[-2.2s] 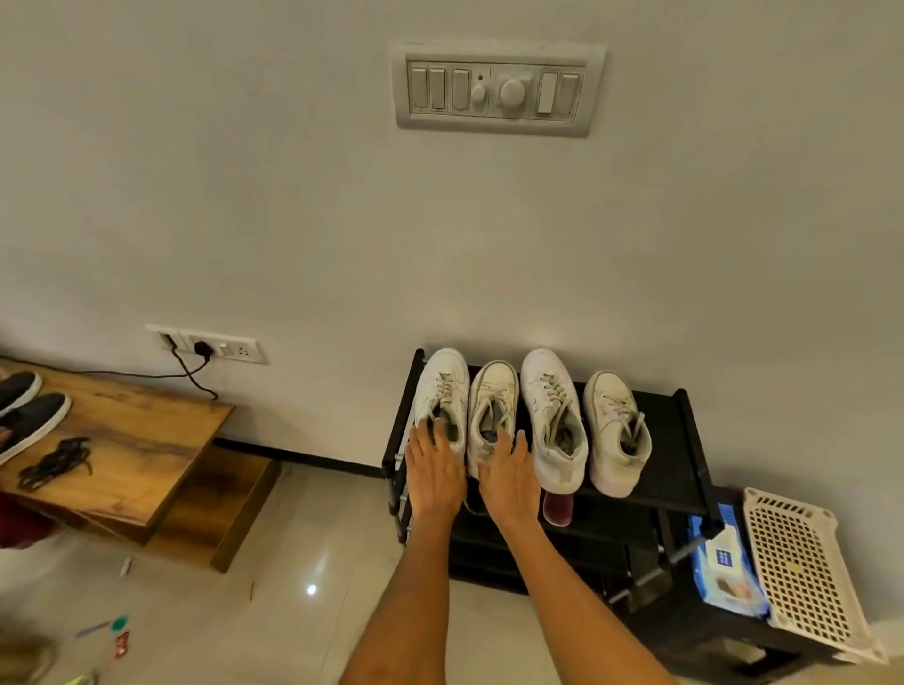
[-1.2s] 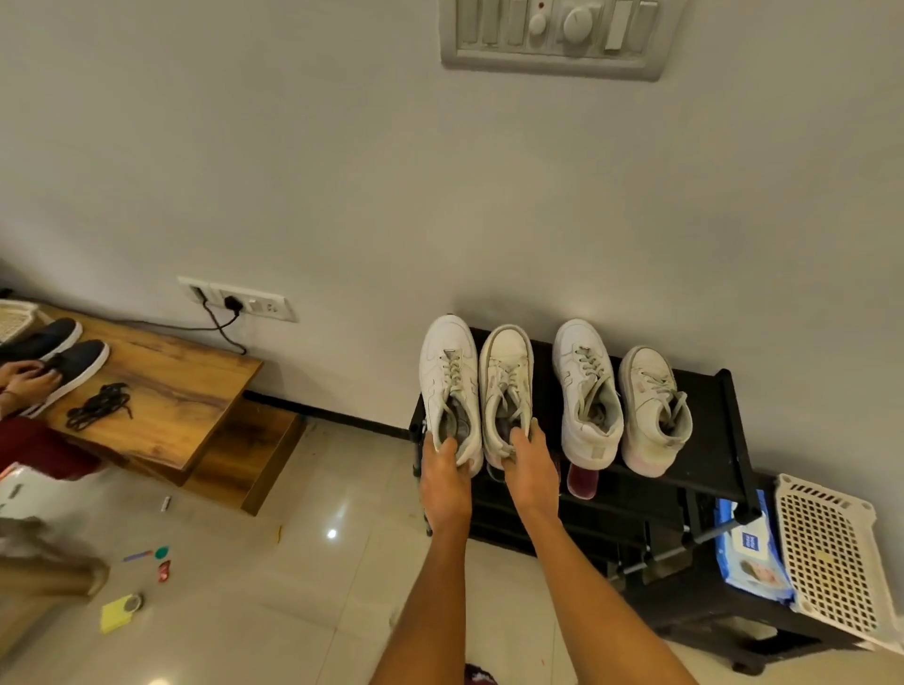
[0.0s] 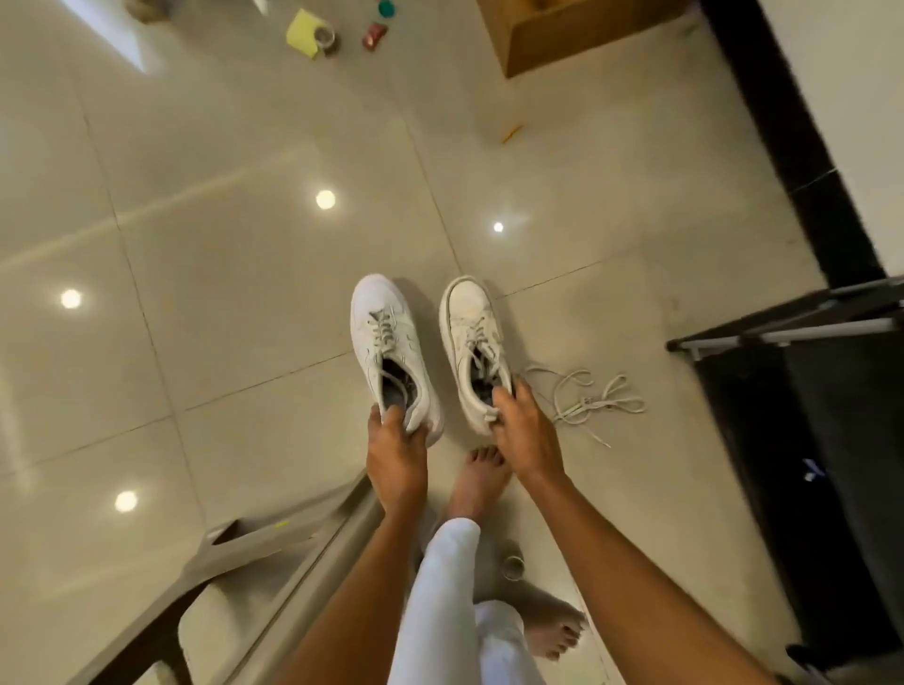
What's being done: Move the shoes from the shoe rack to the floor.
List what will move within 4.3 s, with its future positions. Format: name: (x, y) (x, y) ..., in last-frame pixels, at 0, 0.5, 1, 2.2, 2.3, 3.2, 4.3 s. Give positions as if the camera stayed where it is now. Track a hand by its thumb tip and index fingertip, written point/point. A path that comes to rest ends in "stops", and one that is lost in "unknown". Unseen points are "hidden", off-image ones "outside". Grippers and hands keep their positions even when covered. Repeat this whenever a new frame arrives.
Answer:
white sneaker: (391, 353) (389, 336) (391, 327) stops
cream sneaker: (476, 350) (443, 317) stops
left hand: (421, 427)/(407, 419) (408, 408)/(398, 400) (550, 428)/(548, 401) unknown
right hand: (498, 422)/(490, 395) (467, 378)/(458, 360) (632, 455)/(622, 418) unknown

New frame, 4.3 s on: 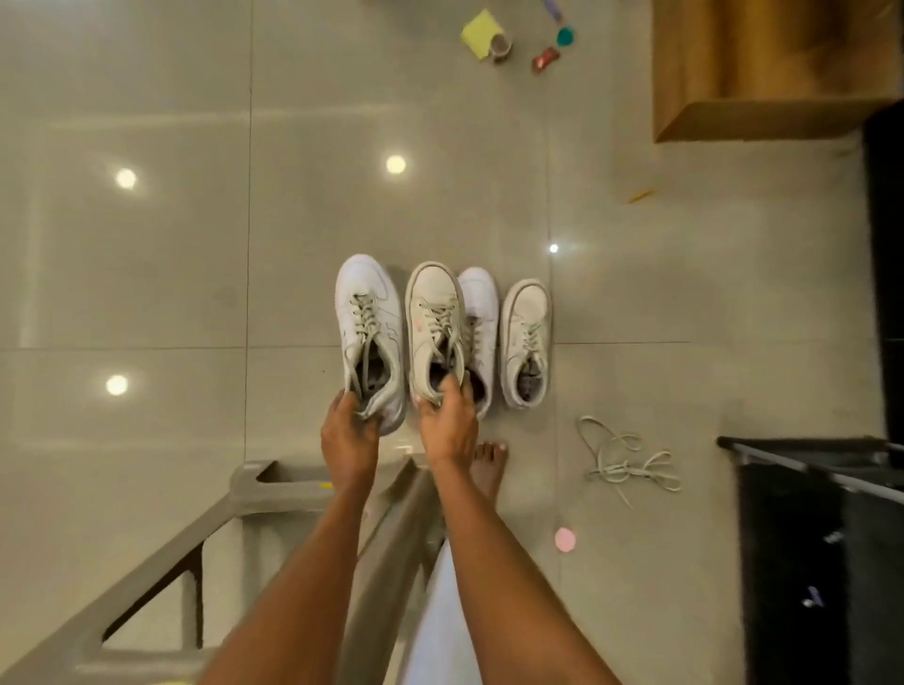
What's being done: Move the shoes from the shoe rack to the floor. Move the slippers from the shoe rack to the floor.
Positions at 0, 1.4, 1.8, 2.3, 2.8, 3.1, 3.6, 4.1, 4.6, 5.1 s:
white sneaker: (369, 340) (349, 351) (349, 351) hidden hidden hidden hidden hidden hidden hidden
left hand: (377, 417)/(370, 407) (578, 459)/(572, 443) (805, 568)/(793, 568) outside outside outside outside outside outside outside
right hand: (419, 399)/(435, 389) (584, 494)/(573, 472) (795, 591)/(790, 566) outside outside unknown

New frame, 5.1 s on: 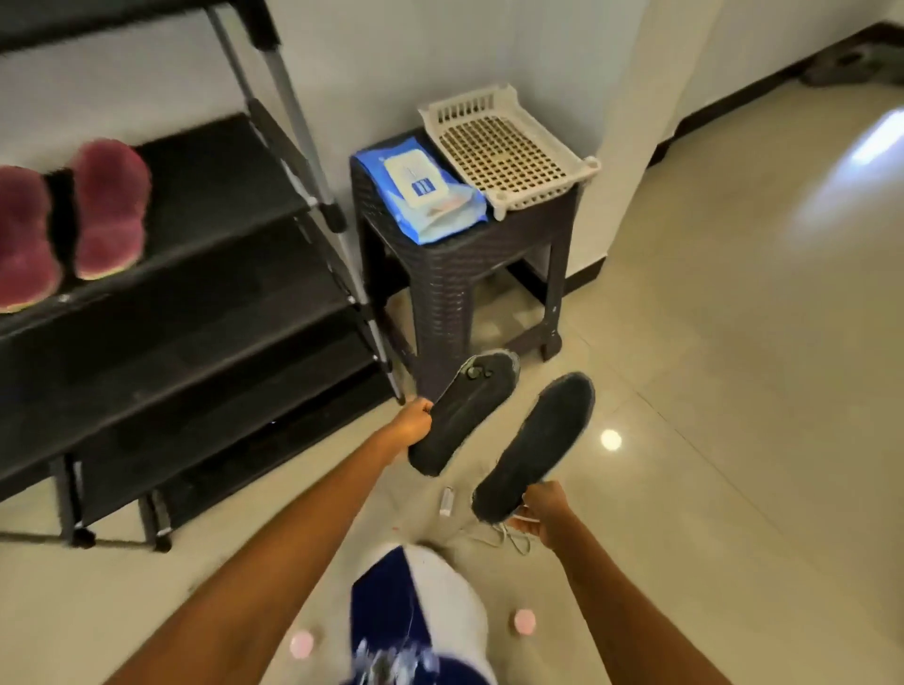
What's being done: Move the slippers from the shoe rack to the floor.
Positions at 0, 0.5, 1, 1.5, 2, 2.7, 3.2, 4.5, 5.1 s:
black insole slipper with toe mark: (463, 410) (527, 433) (533, 426) stops
black insole slipper: (534, 446) (572, 466) stops
pink insole slipper: (24, 237) (24, 237) (24, 237) (24, 237) (8, 235) outside (400, 391) (623, 498) (676, 506)
pink insole slipper: (110, 208) (110, 208) (110, 208) (110, 208) (97, 206) (132, 240) (504, 393) (664, 535) (721, 543)
left hand: (420, 423)/(432, 417) (490, 444)/(500, 436) (469, 426)/(477, 422) (282, 337)/(300, 329) (2, 260)/outside outside (376, 430)/(396, 403) (606, 503)/(604, 494) (658, 447)/(653, 453)
right hand: (525, 496)/(517, 493) (558, 499)/(556, 494) (544, 475)/(549, 470) (296, 337)/(287, 325) (93, 213)/(133, 197) (148, 268)/(170, 266) (518, 451)/(507, 437) (660, 571)/(659, 566) (669, 495)/(654, 496)

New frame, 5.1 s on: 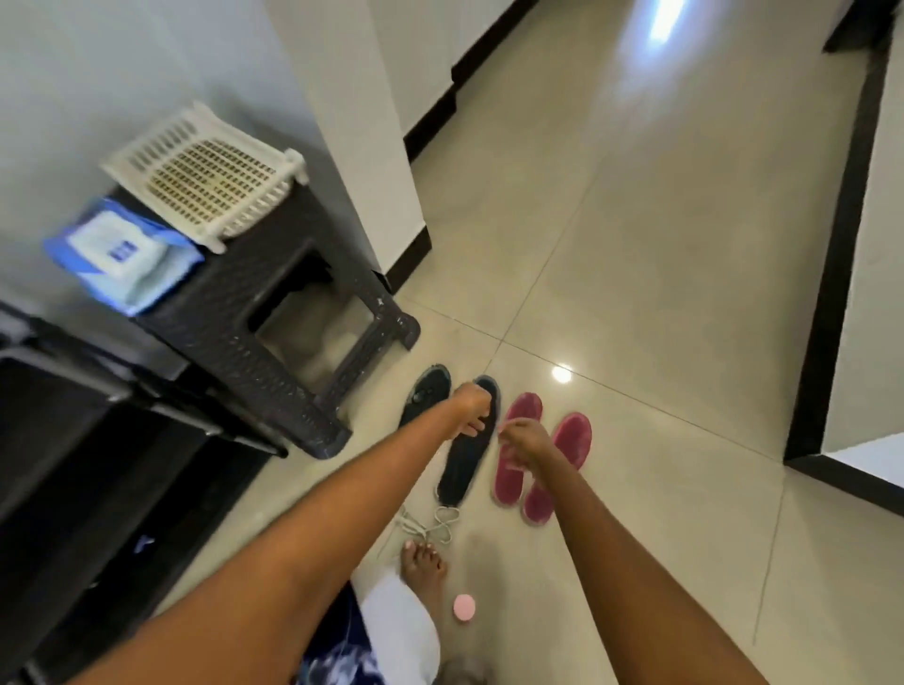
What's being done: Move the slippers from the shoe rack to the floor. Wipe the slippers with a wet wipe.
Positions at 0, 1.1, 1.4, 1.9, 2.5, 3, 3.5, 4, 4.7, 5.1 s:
blue wet wipes pack: (123, 256) (123, 256) (123, 256) (132, 265) (128, 270) (129, 272) (125, 272) (119, 271) (103, 274) (111, 270)
light blue wet wipe: hidden hidden hidden hidden hidden hidden (126, 266) (126, 266) (120, 266) (84, 244)
left hand: (482, 399)/(488, 405) (86, 287)/(88, 266) (149, 246)/(69, 232) (154, 263)/(62, 249) (151, 233)/(92, 234) (98, 229)/(99, 244) (86, 278)/(30, 232) (141, 304)/(105, 275) (156, 293)/(134, 267) (155, 294)/(133, 266)
right hand: (506, 439)/(498, 444) (133, 262)/(112, 259) (123, 222)/(109, 210) (155, 248)/(153, 259) (166, 263)/(136, 269) (169, 272)/(141, 265) (173, 265)/(146, 260) (163, 256)/(150, 260) (111, 255)/(123, 250) (63, 195)/(74, 202)

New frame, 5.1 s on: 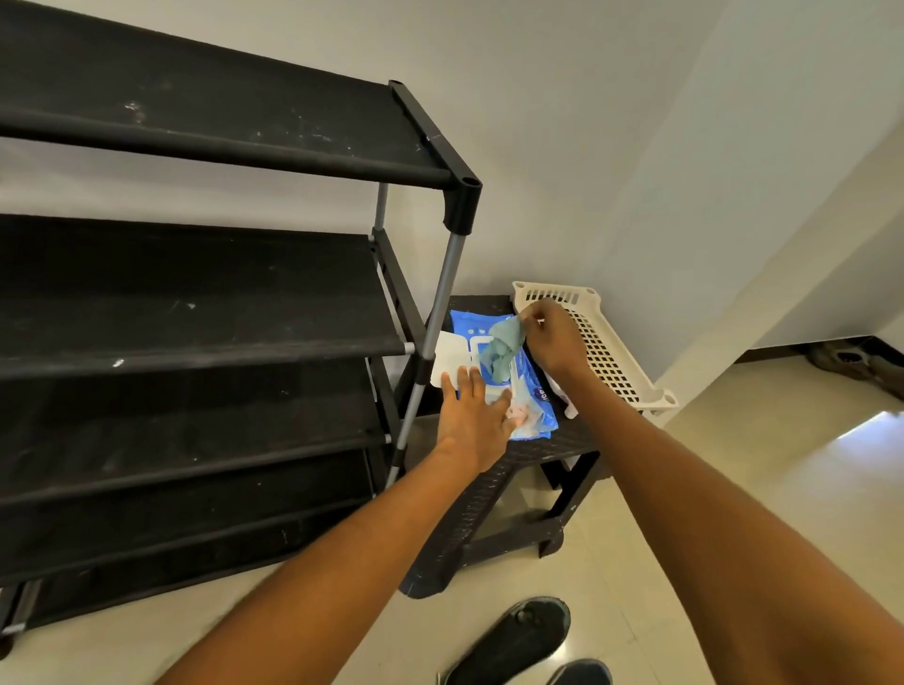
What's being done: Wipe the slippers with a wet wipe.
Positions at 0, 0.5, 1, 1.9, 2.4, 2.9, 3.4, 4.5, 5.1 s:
black insole slipper with toe mark: (510, 644) (510, 644) (510, 644) (510, 644) (510, 644) (510, 644) (510, 644) (533, 645) (505, 647)
light blue wet wipe: (503, 346) (522, 311) (537, 351) (527, 368) (560, 367) (591, 453) (609, 572) (561, 657) (569, 681)
left hand: (510, 415)/(504, 377) (508, 414)/(502, 376) (485, 398)/(433, 357) (511, 403)/(498, 355) (525, 415)/(511, 375) (542, 414)/(518, 376) (596, 560)/(600, 553) (526, 643)/(534, 652) outside/(509, 680)
right hand: (528, 314)/(523, 319) (533, 303)/(530, 315) (546, 341)/(535, 349) (534, 363)/(540, 346) (570, 352)/(575, 357) (615, 450)/(610, 432) (606, 574)/(612, 556) (570, 650)/(570, 648) (591, 640)/(579, 613)

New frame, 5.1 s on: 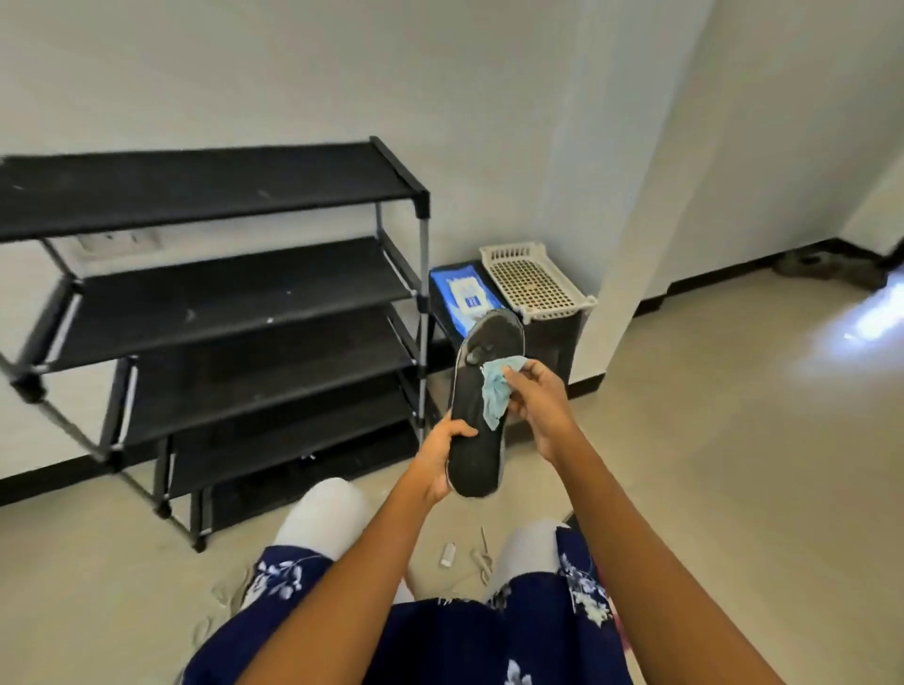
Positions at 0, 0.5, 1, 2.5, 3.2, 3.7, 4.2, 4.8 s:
black insole slipper with toe mark: (482, 404) (418, 383) (460, 372) (424, 446) (429, 455) (437, 447) (434, 424) (414, 438)
light blue wet wipe: (499, 387) (456, 390) (491, 389) (386, 330) (379, 330) (373, 341) (405, 354) (376, 377)
left hand: (477, 438)/(486, 415) (393, 354)/(446, 369) (343, 287)/(407, 297) (350, 305)/(413, 315) (347, 307)/(408, 306) (346, 306)/(399, 300) (338, 305)/(390, 298) (346, 327)/(412, 339)
right hand: (505, 370)/(502, 366) (465, 365)/(463, 360) (481, 370)/(478, 363) (381, 315)/(388, 305) (384, 321)/(386, 321) (378, 342)/(381, 342) (401, 350)/(400, 339) (370, 406)/(364, 376)

